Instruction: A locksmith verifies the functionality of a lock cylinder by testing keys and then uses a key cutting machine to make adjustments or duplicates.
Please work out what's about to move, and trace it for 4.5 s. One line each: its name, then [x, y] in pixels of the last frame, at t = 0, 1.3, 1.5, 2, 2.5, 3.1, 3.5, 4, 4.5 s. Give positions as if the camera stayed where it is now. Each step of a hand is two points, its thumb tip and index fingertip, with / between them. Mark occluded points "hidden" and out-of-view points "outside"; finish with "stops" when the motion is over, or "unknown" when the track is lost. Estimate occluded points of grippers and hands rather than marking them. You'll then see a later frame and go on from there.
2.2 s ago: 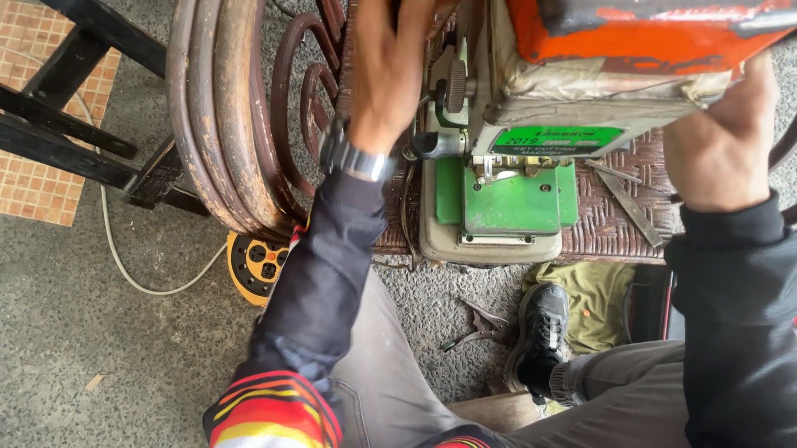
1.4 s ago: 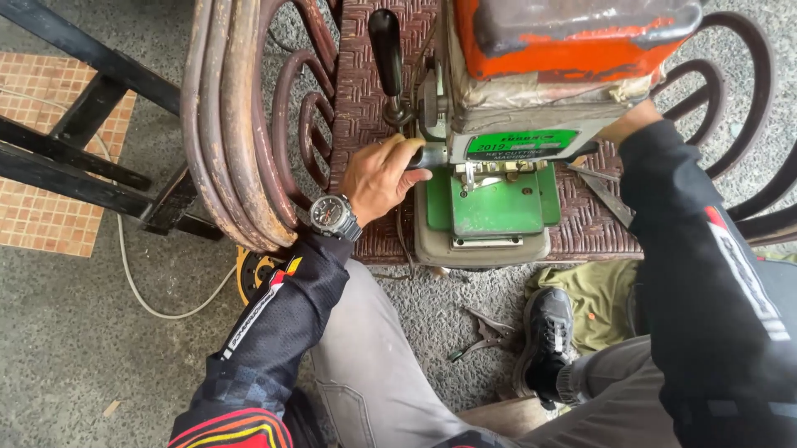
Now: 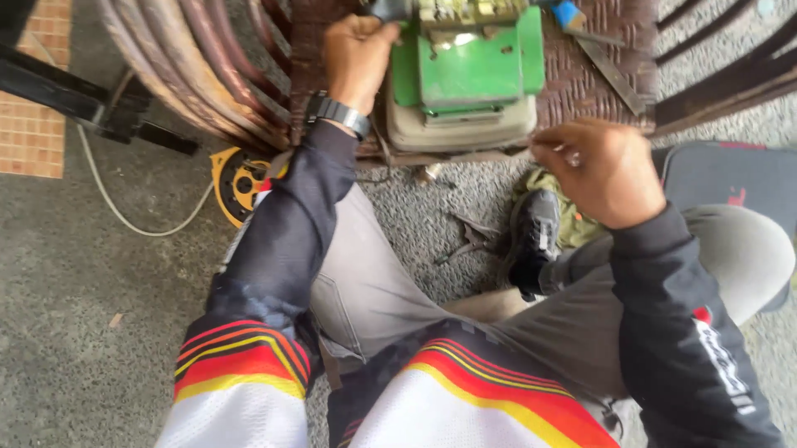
metal lock cylinder: hidden hidden [496, 207] [617, 196] [680, 208] [727, 270] [724, 277] [713, 285] [707, 285]
silver key blade: [572, 157] [689, 282] [677, 263] [677, 263] hidden hidden hidden hidden hidden
tiny metal lock part: hidden outside outside outside outside [794, 276] [784, 283] [771, 292] [763, 293]
left hand: [395, 29]/[390, 41] [465, 203]/[460, 199] [508, 211]/[505, 204] [619, 195]/[615, 188] [674, 206]/[672, 200] [740, 262]/[724, 274] [737, 272]/[724, 290] [726, 271]/[712, 288] [719, 270]/[707, 288]
right hand: [533, 149]/[535, 137] [695, 288]/[701, 285] [717, 268]/[721, 267] [738, 256]/[739, 259] [790, 239]/[791, 240] [783, 276]/[755, 275] [772, 283]/[738, 285] [740, 299]/[736, 282] [744, 288]/[722, 283]

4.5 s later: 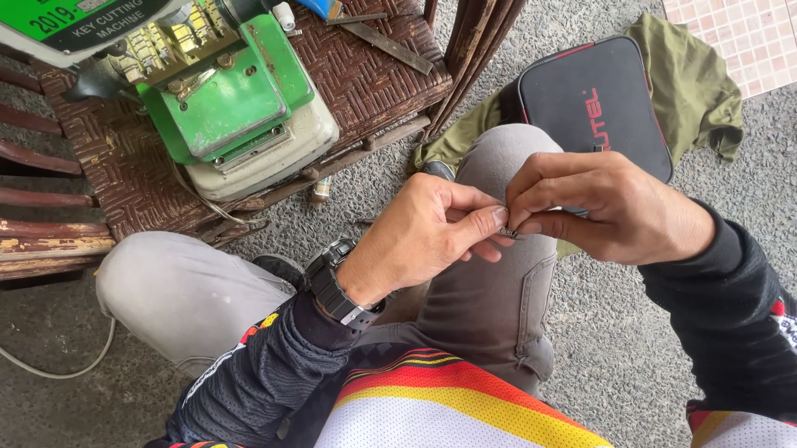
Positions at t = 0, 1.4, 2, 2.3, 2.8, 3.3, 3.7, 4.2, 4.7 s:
metal lock cylinder: [508, 229] [393, 167] [325, 128] [279, 126] [279, 115] [297, 122] [274, 122] [282, 119] [278, 130]
silver key blade: hidden [570, 169] [455, 115] [339, 112] [340, 113] [335, 122] [331, 112] [337, 113] [347, 117]
left hand: [507, 213]/[514, 230] [401, 181]/[394, 157] [343, 142]/[317, 118] [298, 140]/[266, 115] [291, 134]/[258, 109] [312, 141]/[280, 116] [303, 134]/[264, 93] [301, 134]/[270, 104] [306, 136]/[279, 111]
right hand: [526, 224]/[512, 225] [571, 178]/[577, 185] [480, 116]/[480, 99] [342, 127]/[335, 107] [338, 109]/[335, 90] [319, 116]/[329, 133] [317, 114]/[318, 119] [321, 113]/[326, 118] [336, 116]/[334, 110]

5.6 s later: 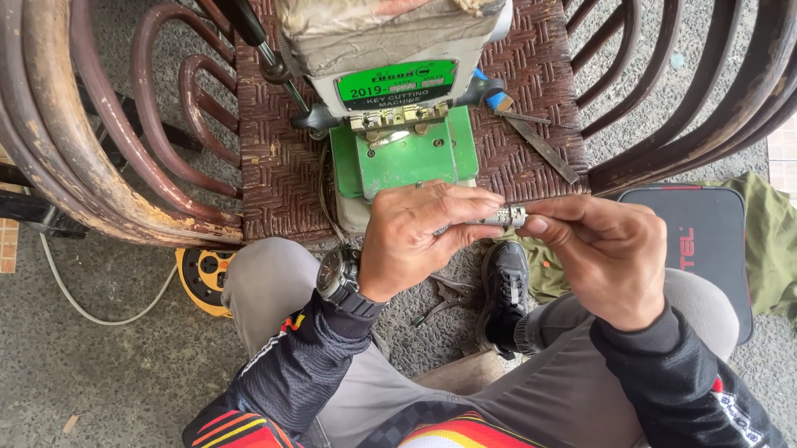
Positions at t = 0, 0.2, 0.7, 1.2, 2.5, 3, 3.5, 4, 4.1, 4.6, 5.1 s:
metal lock cylinder: [501, 217] [501, 216] [489, 222] [487, 225] [491, 203] [502, 213] [485, 209] [481, 215] [479, 221] [475, 235] [478, 222]
left hand: [503, 234]/[497, 213] [504, 231]/[497, 210] [507, 237]/[500, 212] [505, 237]/[492, 212] [497, 224]/[498, 196] [502, 228]/[502, 201] [505, 226]/[495, 185] [502, 229]/[490, 204] [502, 232]/[486, 210] [503, 239]/[478, 227] [497, 233]/[485, 214]
right hand: [528, 218]/[529, 209] [527, 215]/[527, 209] [526, 217]/[528, 210] [525, 219]/[526, 211] [529, 226]/[534, 213] [542, 211]/[538, 213] [537, 203]/[534, 205] [537, 206]/[535, 208] [536, 206]/[534, 208] [528, 211]/[526, 209] [530, 215]/[531, 211]

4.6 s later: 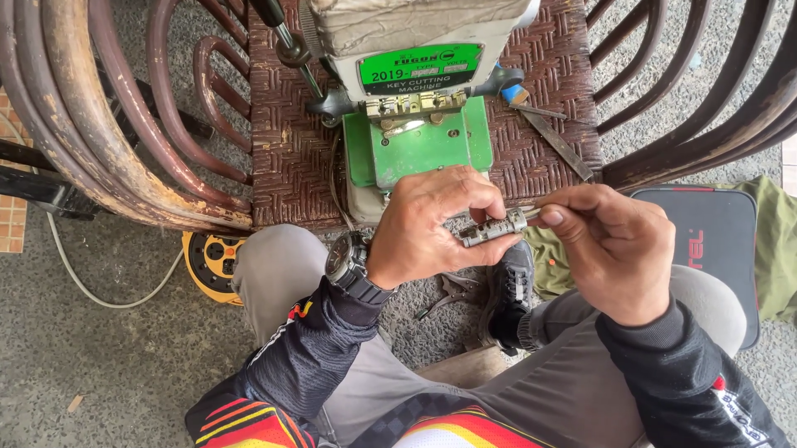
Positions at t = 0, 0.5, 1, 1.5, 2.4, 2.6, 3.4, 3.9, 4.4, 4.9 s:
metal lock cylinder: [493, 228] [496, 214] [503, 213] [509, 215] [515, 229] [524, 231] [507, 189] [505, 189] [489, 193] [495, 192]
silver key blade: [533, 213] [536, 211] [537, 212] [533, 215] [564, 251] [531, 251] [546, 193] [546, 187] [551, 182] [540, 187]
left hand: [521, 232]/[497, 219] [515, 226]/[504, 206] [512, 225]/[504, 204] [515, 230]/[508, 205] [513, 246]/[514, 215] [517, 250]/[518, 222] [494, 197]/[508, 192] [492, 198]/[507, 186] [505, 211]/[505, 181] [508, 208]/[507, 183]
right hand: [546, 205]/[543, 204] [549, 210]/[549, 206] [547, 213]/[542, 206] [535, 213]/[535, 210] [581, 264]/[598, 247] [552, 267]/[571, 254] [559, 199]/[574, 195] [559, 193]/[569, 192] [573, 184]/[564, 195] [568, 191]/[555, 203]

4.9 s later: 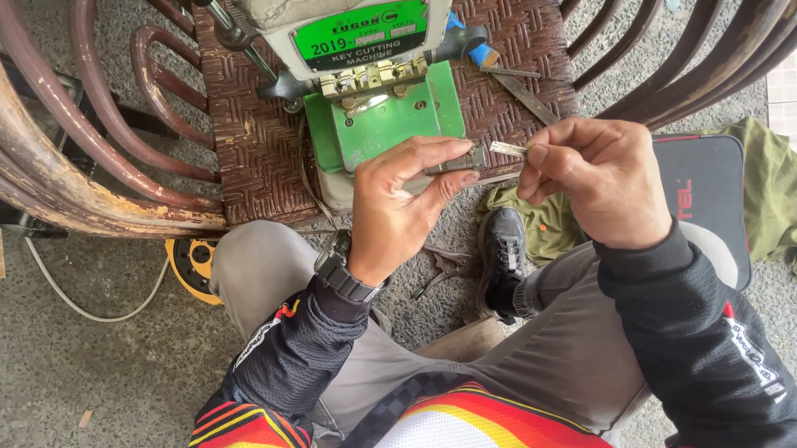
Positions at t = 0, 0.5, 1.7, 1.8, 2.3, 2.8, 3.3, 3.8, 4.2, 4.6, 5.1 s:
metal lock cylinder: [458, 161] [454, 181] [332, 215] [333, 216] [330, 218] [338, 219] [326, 221] [349, 214] [371, 187] [401, 175] [444, 168]
dark metal locking pliers: [448, 266] [448, 266] [448, 266] [448, 266] [438, 277] [445, 295] [450, 300] stops
left hand: [474, 176]/[469, 149] [469, 194]/[467, 169] [339, 226]/[340, 202] [339, 226]/[339, 203] [342, 230]/[339, 204] [348, 233]/[346, 205] [336, 238]/[331, 207] [355, 229]/[359, 201] [360, 196]/[374, 177] [388, 183]/[403, 171] [432, 175]/[444, 167]
right hand: [537, 151]/[525, 165] [547, 143]/[532, 154] [430, 233]/[429, 233] [425, 247]/[426, 243] [441, 274]/[445, 250] [455, 289]/[464, 283] [461, 236]/[460, 237] [417, 220]/[418, 218] [410, 222]/[413, 217] [442, 236]/[439, 233] [465, 176]/[466, 173]

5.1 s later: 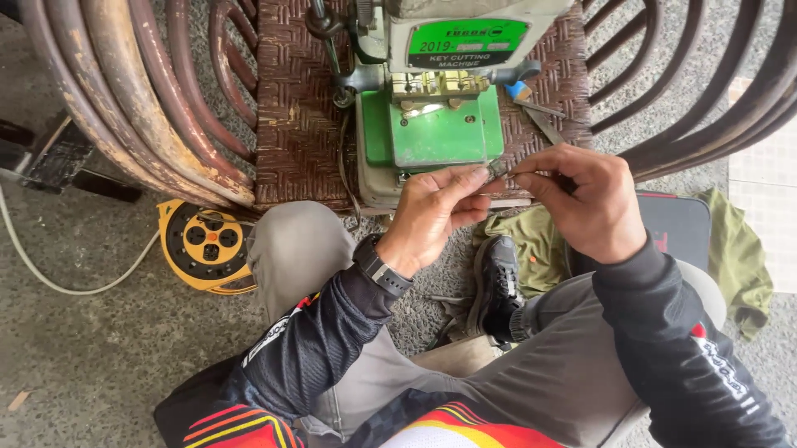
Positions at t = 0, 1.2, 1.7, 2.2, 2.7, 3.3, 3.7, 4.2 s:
right hand: [518, 177]/[519, 174] [511, 167]/[514, 161] [509, 168]/[516, 164] [505, 177]/[515, 157] [502, 184]/[506, 157] [515, 176]/[519, 181] [511, 177]/[515, 175] [505, 185]/[515, 166]

